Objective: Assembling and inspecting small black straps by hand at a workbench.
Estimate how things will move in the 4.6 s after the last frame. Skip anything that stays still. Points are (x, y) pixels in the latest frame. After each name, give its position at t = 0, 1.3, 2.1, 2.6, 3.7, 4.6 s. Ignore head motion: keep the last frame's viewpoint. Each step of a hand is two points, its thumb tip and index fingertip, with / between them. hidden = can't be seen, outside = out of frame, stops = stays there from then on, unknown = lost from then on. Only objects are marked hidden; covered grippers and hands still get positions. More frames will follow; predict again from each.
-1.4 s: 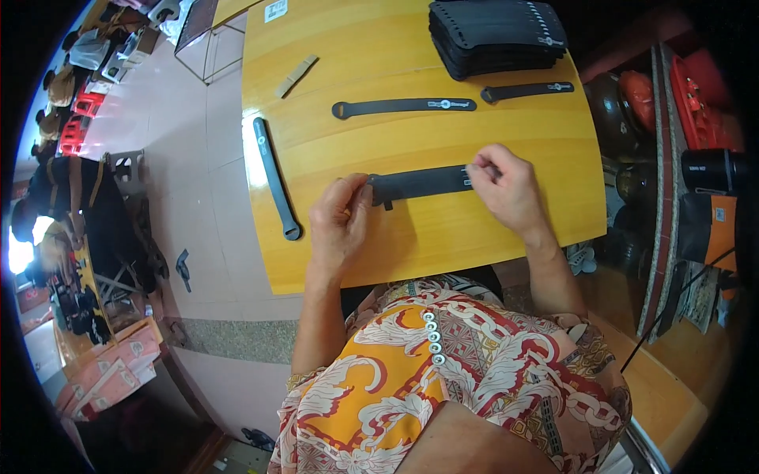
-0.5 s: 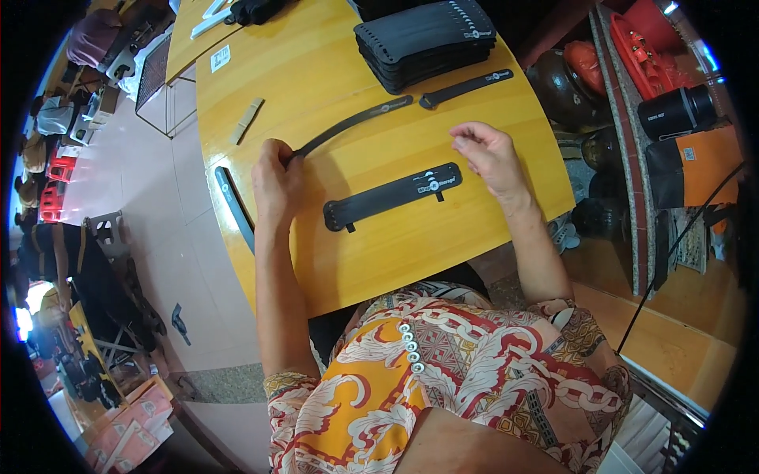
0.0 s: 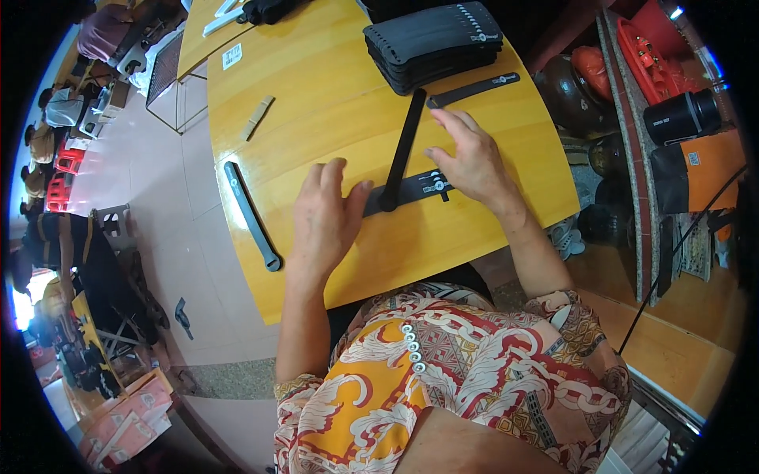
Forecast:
black strap with white logo: (404, 147) (401, 153) (418, 135) (430, 134) (430, 188) (405, 221)
left hand: (362, 188)/(349, 177) (386, 203)/(384, 201) (408, 116)/(405, 108) (398, 110)/(396, 114) (412, 271)/(404, 219) (345, 252)/(350, 244)
right hand: (432, 150)/(436, 110) (428, 127)/(411, 111) (437, 133)/(424, 125) (447, 126)/(437, 122) (457, 176)/(456, 171) (471, 193)/(467, 192)

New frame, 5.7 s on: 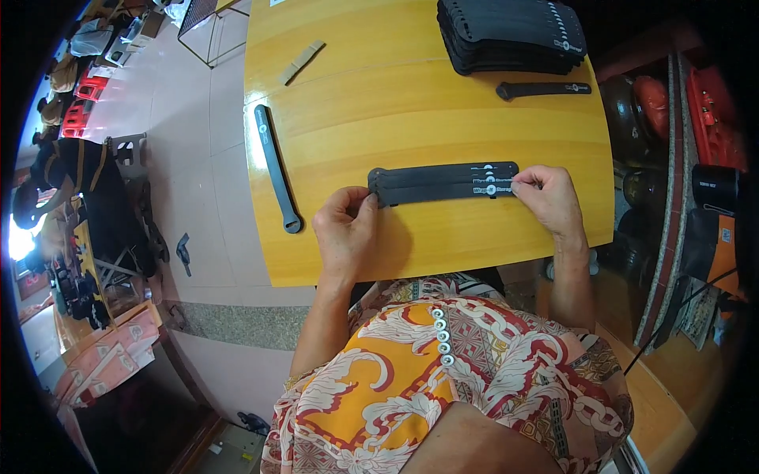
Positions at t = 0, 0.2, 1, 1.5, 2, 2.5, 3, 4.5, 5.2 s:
black strap with white logo: (544, 89) (544, 89) (544, 89) (544, 89) (544, 89) (544, 89) (544, 89) (437, 221) (444, 203)
left hand: (369, 197)/(367, 193) (371, 197)/(367, 194) (370, 196)/(366, 196) (368, 195)/(364, 195) (368, 194)/(365, 195) (369, 192)/(365, 193) (374, 186)/(366, 181) (389, 229)/(389, 227) (375, 214)/(377, 210)
right hand: (515, 186)/(513, 185) (516, 185)/(516, 186) (513, 183)/(512, 185) (512, 183)/(512, 184) (513, 185)/(514, 186) (511, 184)/(515, 186) (496, 174)/(503, 168) (486, 231)/(489, 227) (518, 194)/(515, 188)

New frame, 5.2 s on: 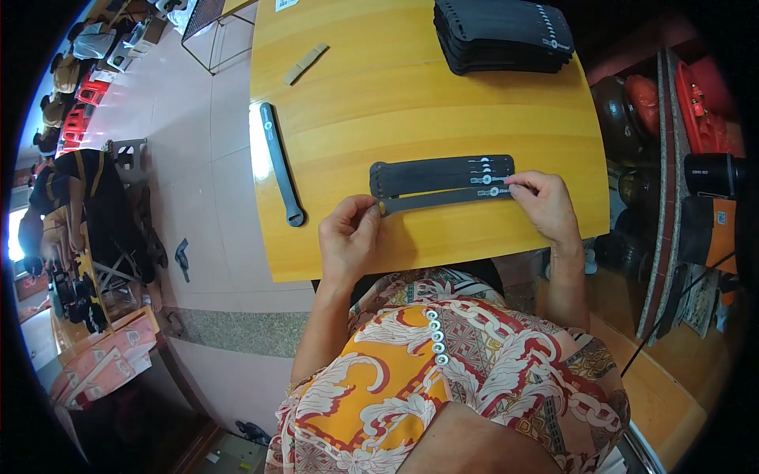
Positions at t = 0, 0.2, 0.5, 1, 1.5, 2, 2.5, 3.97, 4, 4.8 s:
thin stack of black straps: (280, 165) (280, 165) (280, 165) (280, 165) (280, 165) (280, 165) (280, 165) (276, 157) (278, 158) (307, 152)
left hand: (376, 209)/(378, 205) (371, 199)/(371, 198) (372, 198)/(369, 198) (368, 198)/(365, 200) (370, 196)/(368, 197) (373, 196)/(370, 196) (370, 195)/(365, 196) (300, 182)/(285, 181) (290, 184)/(274, 187) (296, 185)/(316, 175)
right hand: (514, 187)/(510, 182) (510, 183)/(509, 179) (508, 184)/(509, 180) (506, 184)/(507, 182) (506, 183)/(508, 181) (507, 183)/(511, 181) (506, 182)/(508, 182) (495, 132)/(489, 127) (496, 131)/(489, 126) (356, 213)/(341, 198)

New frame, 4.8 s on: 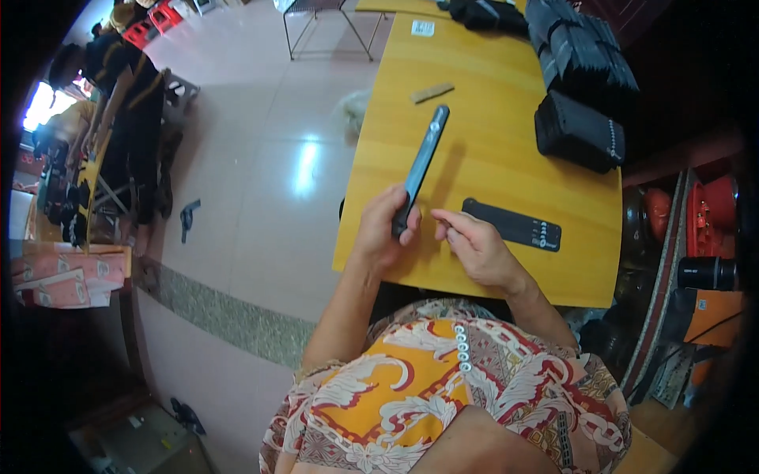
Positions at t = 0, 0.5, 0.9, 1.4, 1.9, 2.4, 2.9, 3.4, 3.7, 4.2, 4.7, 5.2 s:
thin stack of black straps: (420, 168) (414, 172) (415, 172) (417, 172) (423, 170) (427, 170) (432, 175) (432, 175) (432, 175) (433, 173) (444, 179) (444, 178)
small thin metal pick: hidden (417, 235) (418, 231) (420, 232) (421, 234) (427, 239) (423, 238) (427, 237) (426, 238) (425, 240) (429, 241) (432, 243)
left hand: (399, 191)/(415, 190) (397, 193)/(415, 203) (403, 194)/(419, 205) (407, 194)/(422, 205) (418, 199)/(427, 208) (418, 200)/(431, 210) (419, 203)/(432, 213) (419, 202)/(432, 214) (420, 203)/(432, 214) (425, 206)/(433, 214) (436, 210)/(433, 215) (431, 210)/(435, 222)
right hand: (449, 234)/(438, 217) (429, 239)/(423, 230) (432, 237)/(426, 227) (435, 238)/(428, 229) (438, 241)/(429, 231) (435, 247)/(434, 238) (435, 245)/(432, 238) (439, 245)/(434, 238) (439, 246)/(435, 242) (437, 248)/(441, 250) (446, 253)/(445, 250) (439, 249)/(445, 249)

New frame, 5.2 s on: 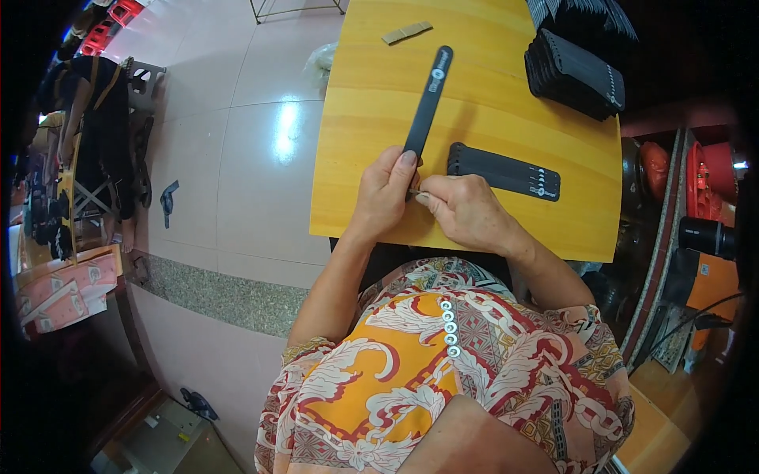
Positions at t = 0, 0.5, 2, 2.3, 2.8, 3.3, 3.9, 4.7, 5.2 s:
thin stack of black straps: (423, 118) (432, 121) (387, 136) (400, 149) (396, 154) (402, 155) (409, 169) (428, 192) (441, 216)
black strap with white logo: hidden hidden hidden hidden hidden hidden (408, 195) (448, 187) (513, 102)
left hand: (411, 155)/(418, 169) (415, 158)/(416, 162) (398, 149)/(405, 166) (391, 156)/(406, 168) (400, 216)/(383, 184) (378, 210)/(361, 177) (394, 218)/(387, 190) (424, 230)/(430, 213) (411, 259)/(425, 241)
right hand: (424, 199)/(431, 198) (425, 199)/(428, 198) (415, 222)/(425, 219) (418, 222)/(413, 209) (399, 206)/(391, 207) (388, 210)/(386, 202) (428, 158)/(424, 150) (433, 191)/(438, 183) (539, 57)/(543, 68)

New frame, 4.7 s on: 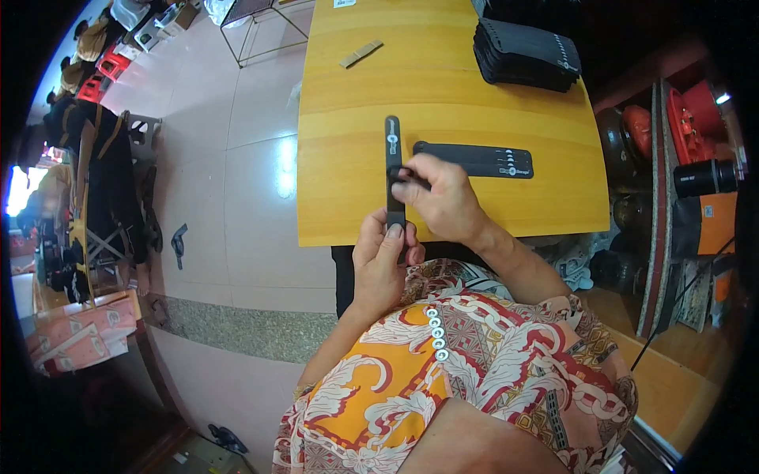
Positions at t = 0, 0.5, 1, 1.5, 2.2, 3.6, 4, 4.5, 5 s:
thin stack of black straps: (395, 190) (411, 210) (328, 178) (356, 151) (357, 154) (359, 155) (356, 153) (342, 158) (340, 159)
black strap with white logo: (396, 175) (461, 92) (561, 75) (505, 101) (495, 103) stops
small thin metal pick: hidden hidden (596, 117) (520, 147) (377, 212) (382, 217) stops
left hand: (396, 225)/(401, 209) (389, 254)/(401, 236) (324, 223)/(331, 214) (349, 183)/(357, 177) (361, 187)/(364, 177) (362, 187)/(366, 178) (362, 190)/(363, 179) (355, 192)/(356, 183) (352, 192)/(354, 184)
right hand: (397, 187)/(402, 179) (480, 44)/(487, 54) (551, 89)/(551, 89) (475, 104)/(476, 102) (390, 215)/(390, 210) (394, 222)/(401, 225) stops

